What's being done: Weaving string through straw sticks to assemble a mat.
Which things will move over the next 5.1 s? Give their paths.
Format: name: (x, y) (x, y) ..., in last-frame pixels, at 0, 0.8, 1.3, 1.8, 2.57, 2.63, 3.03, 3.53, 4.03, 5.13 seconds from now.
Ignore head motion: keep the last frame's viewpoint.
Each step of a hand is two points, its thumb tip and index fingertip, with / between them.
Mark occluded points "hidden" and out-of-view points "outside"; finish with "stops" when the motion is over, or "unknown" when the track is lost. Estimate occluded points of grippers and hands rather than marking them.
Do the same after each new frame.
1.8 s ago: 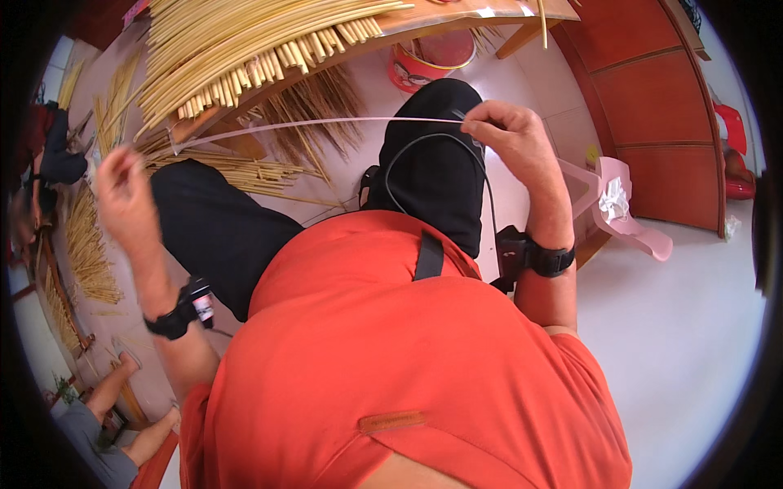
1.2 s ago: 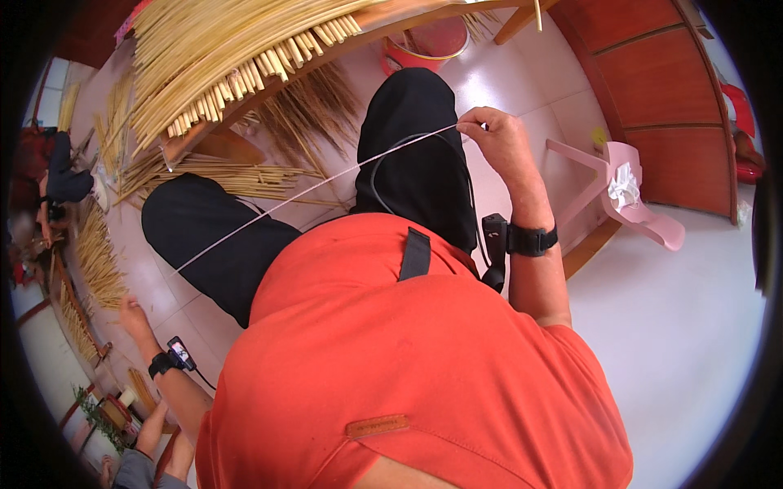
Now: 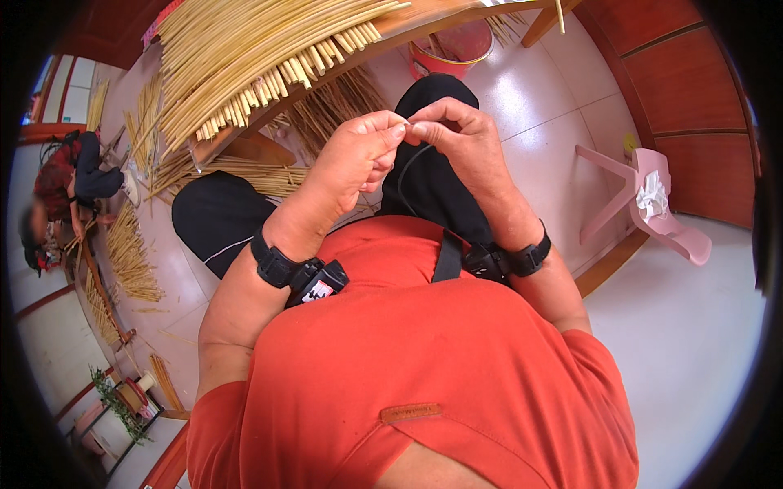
thin white string: (407, 123) (343, 111) (368, 146) (409, 127) (397, 126) (395, 120) (369, 124) (392, 139) (366, 149) (328, 131)
left hand: (399, 125)/(410, 140) (223, 155)/(231, 159) (291, 174)/(292, 179) (333, 173)/(337, 149) (369, 147)/(375, 134) (368, 149)/(371, 131) (358, 155)/(355, 150) (371, 156)/(369, 133) (352, 170)/(350, 168) (315, 147)/(314, 146)
right hand: (419, 125)/(417, 121) (495, 77)/(485, 81) (477, 100)/(473, 102) (463, 113)/(466, 102) (517, 80)/(500, 64) (526, 74)/(505, 52) (495, 65)/(472, 27) (492, 72)/(472, 43) (447, 63)/(429, 52) (357, 141)/(361, 143)

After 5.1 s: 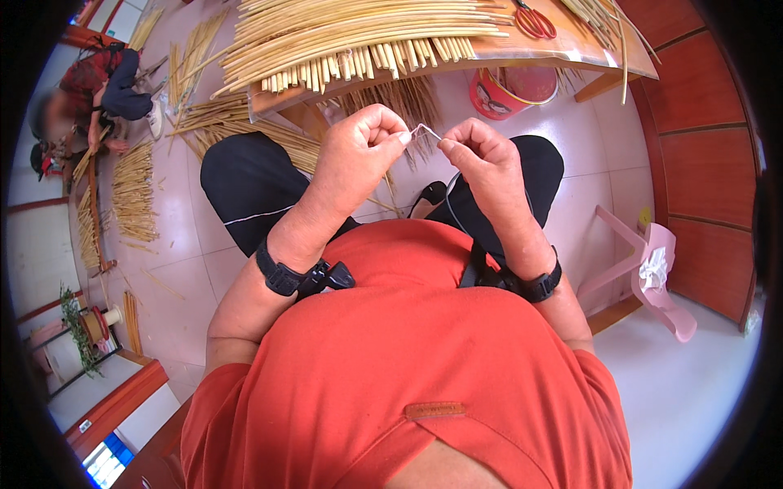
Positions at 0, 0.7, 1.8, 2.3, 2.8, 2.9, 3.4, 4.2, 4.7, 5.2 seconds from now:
thin white string: (421, 126) (422, 124) (420, 154) (421, 149) (398, 133) (401, 129) (419, 110) (475, 115) (455, 118) (325, 197)
left hand: (405, 137)/(404, 135) (408, 113)/(411, 115) (408, 144)/(405, 149) (390, 136)/(391, 142) (391, 120)/(392, 121) (395, 116)/(399, 121) (334, 107)/(333, 87) (453, 115)/(457, 110) (331, 77)/(340, 88) (180, 214)/(189, 212)
right hand: (444, 145)/(446, 148) (444, 141)/(445, 143) (426, 159)/(432, 159) (464, 160)/(461, 162) (448, 135)/(450, 150) (441, 129)/(439, 131) (521, 102)/(517, 106) (497, 105)/(496, 107) (497, 106)/(498, 109) (612, 149)/(604, 147)

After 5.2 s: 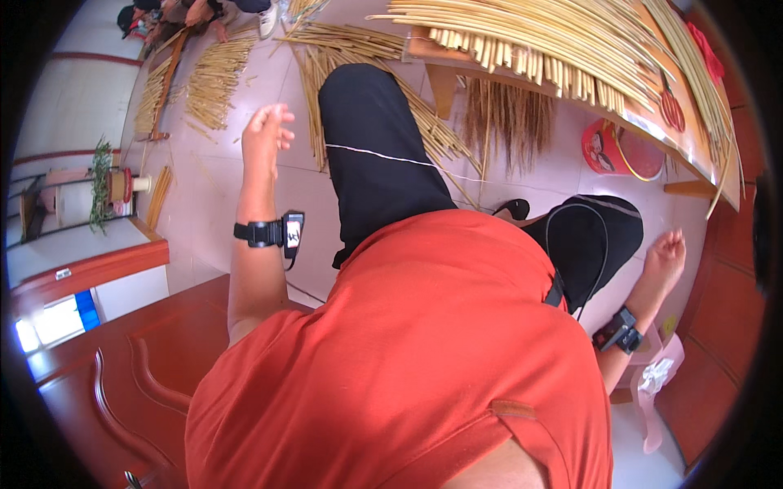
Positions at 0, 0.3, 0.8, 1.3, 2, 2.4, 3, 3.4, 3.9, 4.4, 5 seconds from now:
thin white string: (422, 164) (452, 174) (460, 192) (429, 167) (424, 127) (409, 148) (477, 173) (472, 131) (492, 132) (468, 65) (480, 204)
left hand: (281, 113)/(289, 115) (301, 151)/(305, 147) (335, 141)/(335, 144) (396, 132)/(395, 137) (338, 145)/(339, 145) (172, 144)/(177, 143) (146, 142)/(151, 137) (154, 124)/(159, 117) (365, 43)/(371, 35) (220, 69)/(218, 66) (277, 128)/(280, 108)
right hand: (683, 252)/(678, 247) (685, 283)/(680, 276) (663, 197)/(661, 193) (418, 135)/(417, 140) (504, 110)/(500, 114) (684, 212)/(682, 208) (675, 259)/(673, 259) (685, 207)/(681, 206) (679, 204)/(682, 183) (614, 150)/(611, 159) (571, 202)/(572, 200)

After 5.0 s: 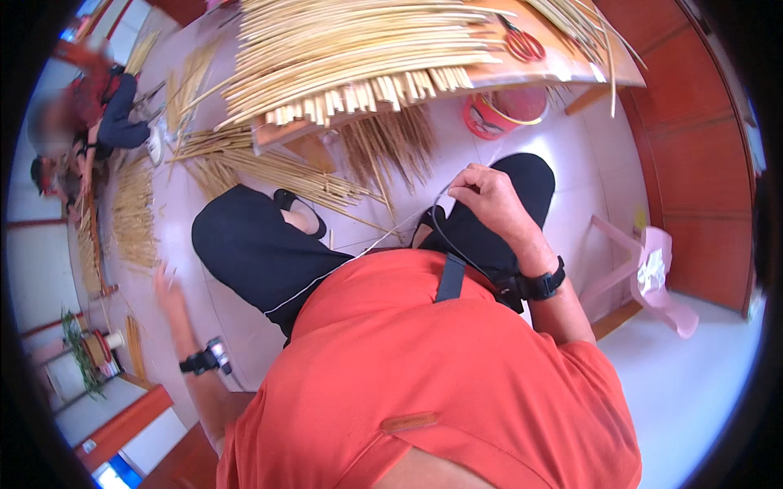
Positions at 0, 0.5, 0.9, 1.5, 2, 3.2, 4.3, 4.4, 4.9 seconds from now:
thin white string: (373, 244) (379, 200) (325, 214) (340, 228) (371, 249) (356, 215) (350, 173) (347, 177) (331, 174)
left hand: (194, 255)/(188, 236) (339, 217)/(342, 221) (211, 267)/(220, 274) (222, 291)/(229, 298) (185, 249)/(181, 236) (298, 122)/(303, 133) (335, 85)/(314, 56) (338, 83)/(316, 56) (303, 67)/(287, 49)
right hand: (454, 195)/(455, 193) (425, 183)/(425, 183) (465, 161)/(467, 158) (511, 147)/(520, 152) (574, 141)/(566, 138) (465, 113)/(461, 113) (403, 53)/(406, 50) (405, 51)/(408, 48) (418, 41)/(417, 36)

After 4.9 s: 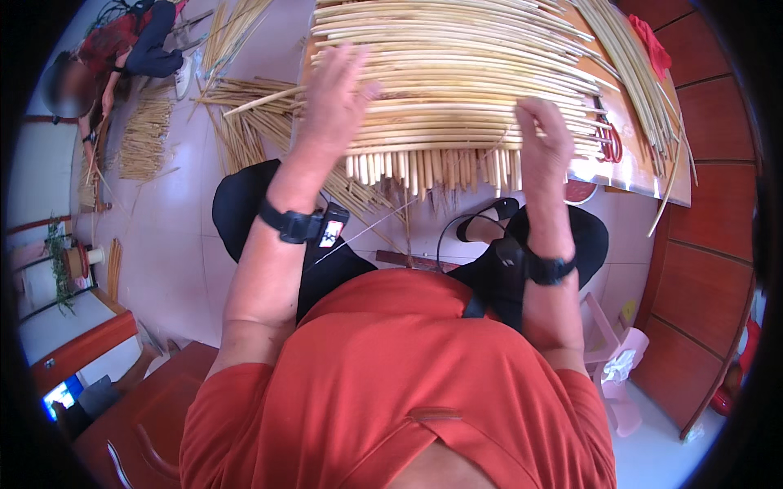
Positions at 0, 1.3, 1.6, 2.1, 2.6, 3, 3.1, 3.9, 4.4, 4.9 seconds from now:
thin white string: (373, 226) (309, 278) (386, 273) (407, 276) (421, 281) (415, 277) (415, 277) (423, 280) (437, 293) (458, 293)
left hand: (379, 86)/(364, 53) (387, 387)/(413, 387) (443, 390)/(460, 384) (358, 148)/(370, 132) (393, 155)/(397, 140) (393, 156)/(396, 146) (393, 156)/(396, 146) (391, 151)/(394, 141) (431, 163)/(435, 152) (415, 113)/(407, 105)
right hand: (519, 113)/(520, 108) (421, 254)/(422, 256) (418, 256)/(417, 258) (422, 249)/(420, 249) (433, 197)/(425, 176) (429, 185)/(425, 166) (429, 184)/(424, 164) (433, 187)/(427, 168) (516, 183)/(514, 185) (541, 195)/(535, 200)

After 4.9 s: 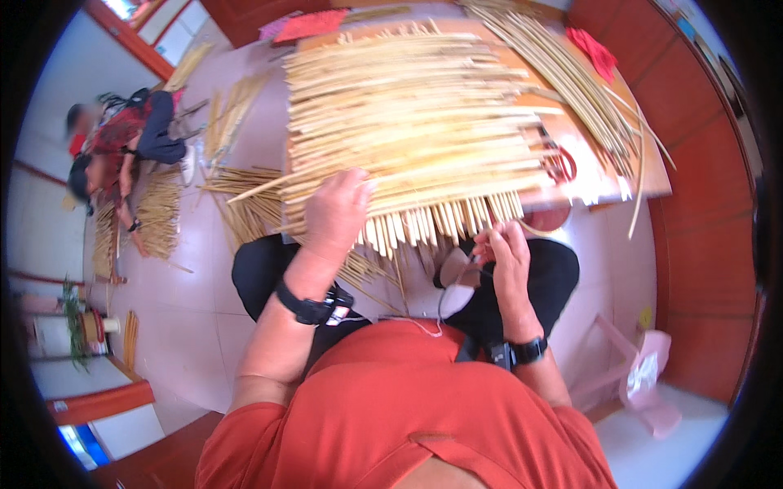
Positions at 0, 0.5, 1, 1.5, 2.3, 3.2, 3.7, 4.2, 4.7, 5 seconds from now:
thin white string: (434, 333) (383, 316) (384, 306) (333, 310) (424, 277) (454, 274) (359, 316) (374, 307) (379, 305) (384, 300)
stacked mat of straw sticks: (410, 132) (410, 132) (410, 132) (410, 132) (410, 132) (407, 148) (409, 152) (404, 129) (410, 129) (412, 126)
red-handled scissors: (555, 159) (555, 159) (555, 159) (555, 159) (555, 159) (594, 154) stops
left hand: (369, 186)/(361, 181) (281, 123)/(273, 124) (287, 105)/(286, 111) (300, 103)/(312, 101) (298, 106)/(309, 97) (309, 97)/(315, 92) (319, 107)/(315, 111) (306, 113)/(308, 112) (334, 152)/(337, 152) (276, 103)/(288, 95)
right hand: (494, 231)/(490, 237) (483, 247)/(482, 250) (489, 233)/(489, 232) (494, 235)/(492, 234) (511, 209)/(509, 208) (602, 176)/(602, 178) (396, 299)/(398, 294) (442, 269)/(438, 264) (516, 221)/(518, 217) (491, 249)/(491, 245)

